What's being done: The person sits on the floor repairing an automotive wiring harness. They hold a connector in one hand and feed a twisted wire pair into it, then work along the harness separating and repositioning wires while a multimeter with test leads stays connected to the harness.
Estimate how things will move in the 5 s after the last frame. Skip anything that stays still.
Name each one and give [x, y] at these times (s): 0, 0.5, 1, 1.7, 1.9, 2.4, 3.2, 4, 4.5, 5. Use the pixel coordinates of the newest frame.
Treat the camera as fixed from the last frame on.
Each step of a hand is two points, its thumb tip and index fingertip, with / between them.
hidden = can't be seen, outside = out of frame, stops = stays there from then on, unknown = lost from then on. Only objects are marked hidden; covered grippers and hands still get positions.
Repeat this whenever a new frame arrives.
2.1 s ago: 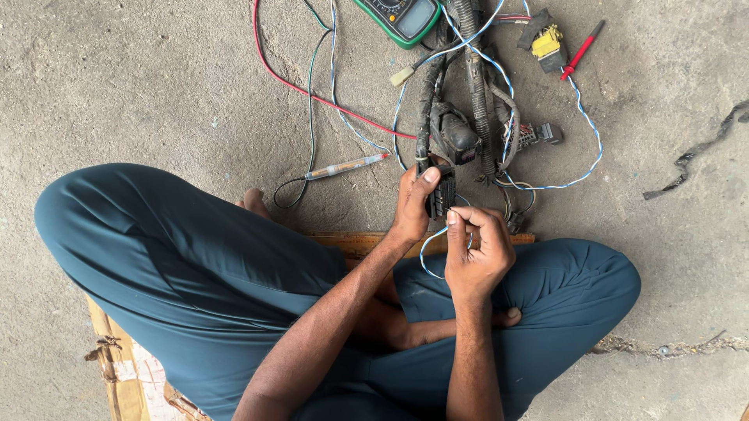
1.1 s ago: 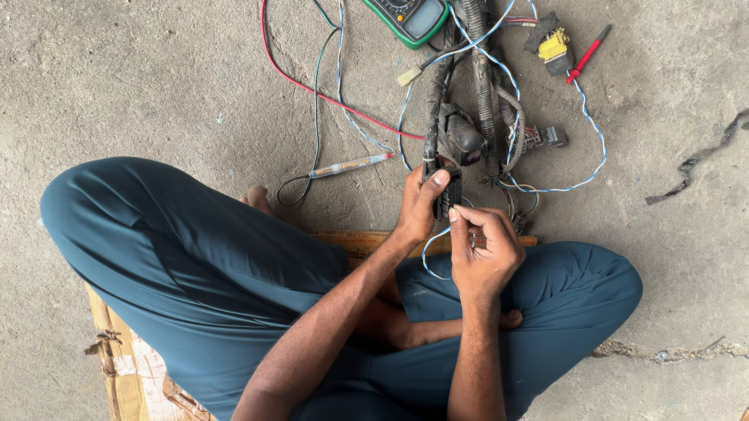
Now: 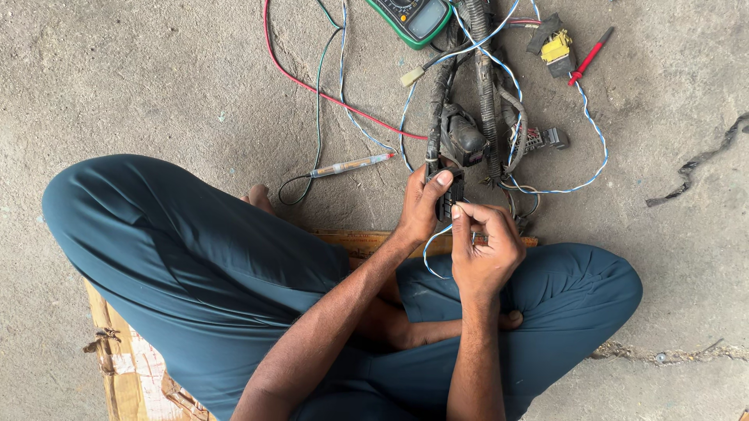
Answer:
right hand: [458, 208]/[464, 205] [459, 207]/[465, 204] [460, 204]/[466, 201] [465, 202]/[472, 201] [463, 201]/[470, 199] [468, 201]/[475, 200] [466, 199]/[472, 197] [461, 197]/[468, 195] [470, 199]/[475, 196] [463, 197]/[470, 193]

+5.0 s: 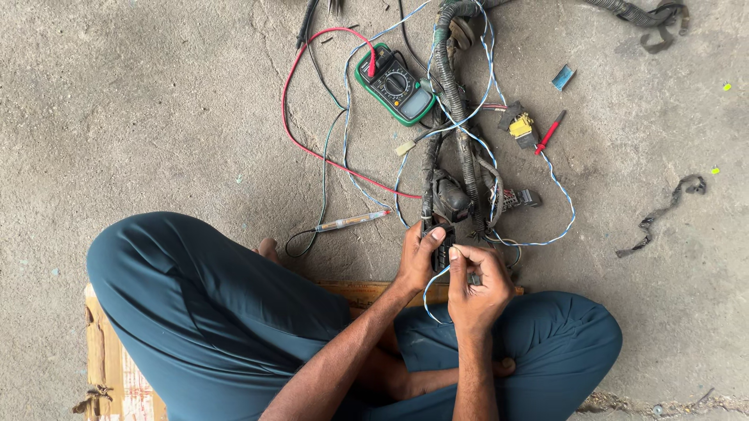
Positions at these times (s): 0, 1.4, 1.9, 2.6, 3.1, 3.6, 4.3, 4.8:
black rectangular harness connector: [442, 248] [439, 246] [443, 248] [439, 244] [426, 233] [416, 228] [395, 231] [395, 231]
blue and white twisted wire pair: [428, 284] [426, 283] [428, 286] [429, 282] [432, 271] [428, 267] [417, 254] [415, 261]
left hand: [440, 231]/[444, 234] [437, 231]/[440, 235] [439, 234]/[443, 236] [439, 229]/[437, 238] [415, 213]/[427, 224] [435, 230]/[402, 205] [415, 235]/[409, 255] [422, 254]/[409, 262]
right hand: [454, 250]/[459, 247] [449, 246]/[454, 242] [455, 247]/[461, 244] [449, 244]/[454, 241] [464, 237]/[468, 235] [449, 235]/[448, 232] [427, 242]/[428, 242] [433, 246]/[436, 248]

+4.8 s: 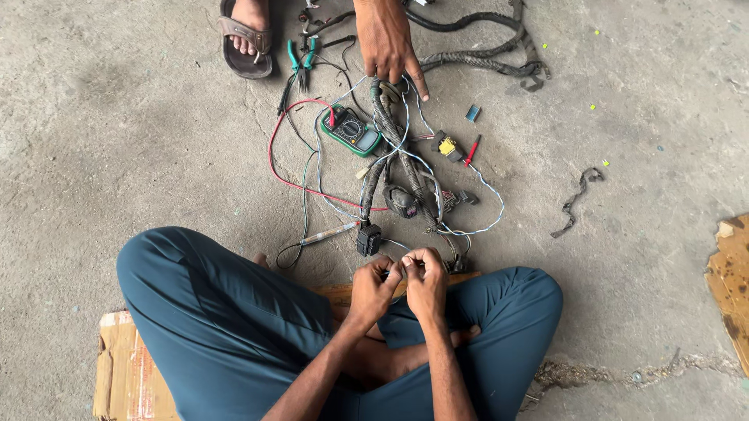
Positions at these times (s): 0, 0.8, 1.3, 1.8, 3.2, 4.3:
blue and white twisted wire pair: [393, 275] [386, 274] [388, 270] [382, 266] [389, 265] [440, 270]
large black connector with rounded cover: [401, 201] [401, 201] [401, 201] [401, 201] [401, 201] [371, 178]
left hand: [398, 267]/[389, 278] [392, 267]/[384, 273] [388, 269]/[384, 269] [381, 266]/[379, 266] [382, 255]/[384, 266] [346, 178]/[353, 175]
right hand: [406, 259]/[409, 260] [396, 261]/[397, 256] [396, 265]/[400, 263] [387, 265]/[393, 264] [406, 253]/[401, 250] [460, 247]/[455, 241]

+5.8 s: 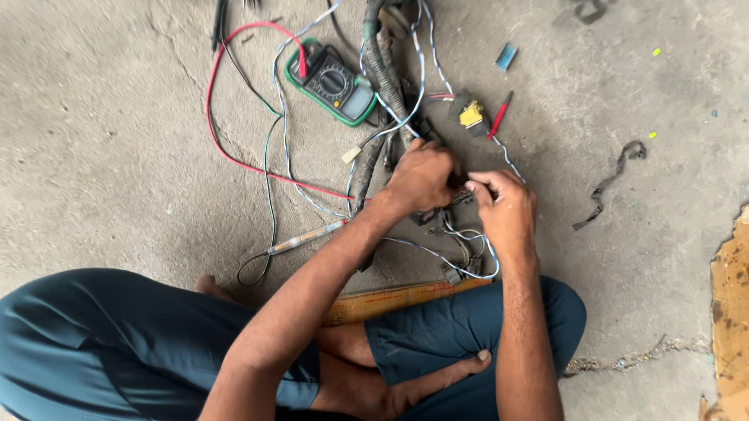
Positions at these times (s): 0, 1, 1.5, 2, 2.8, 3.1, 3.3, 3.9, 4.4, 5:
blue and white twisted wire pair: [491, 251] [508, 250] [510, 249] [510, 244] [510, 245] [506, 234] [508, 239] stops
small grey multi-pin connector: [462, 194] [482, 192] [484, 190] [487, 188] stops
left hand: [451, 192]/[453, 180] [475, 187]/[478, 184] [475, 188]/[478, 182] [473, 183]/[477, 171] [476, 183]/[483, 176] [475, 187]/[484, 177] stops
right hand: [471, 186]/[474, 176] [496, 183]/[497, 178] [500, 180]/[502, 176] [501, 177]/[501, 175] [500, 176]/[501, 173] [504, 177]/[505, 176] [504, 179]/[507, 176] [501, 185]/[505, 184] stops

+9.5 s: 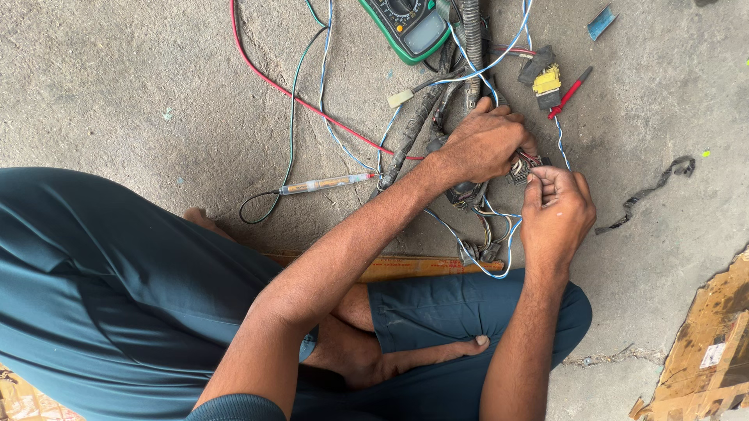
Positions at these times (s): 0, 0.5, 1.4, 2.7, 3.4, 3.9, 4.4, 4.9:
blue and white twisted wire pair: [511, 239] [514, 238] [514, 237] [495, 221] [455, 186] [447, 178] stops
small grey multi-pin connector: [522, 171] [524, 168] [523, 168] [512, 154] [483, 130] [481, 126] stops
left hand: [508, 163]/[528, 158] [515, 164]/[530, 159] [512, 164]/[531, 156] [493, 153]/[515, 143] [469, 127]/[477, 113] [470, 124]/[475, 110] stops
right hand: [532, 179]/[537, 173] [533, 180]/[537, 170] [532, 180]/[534, 172] [512, 171]/[516, 158] [478, 146]/[481, 130] [474, 139]/[476, 123] [473, 137]/[477, 118] [471, 137]/[477, 116]

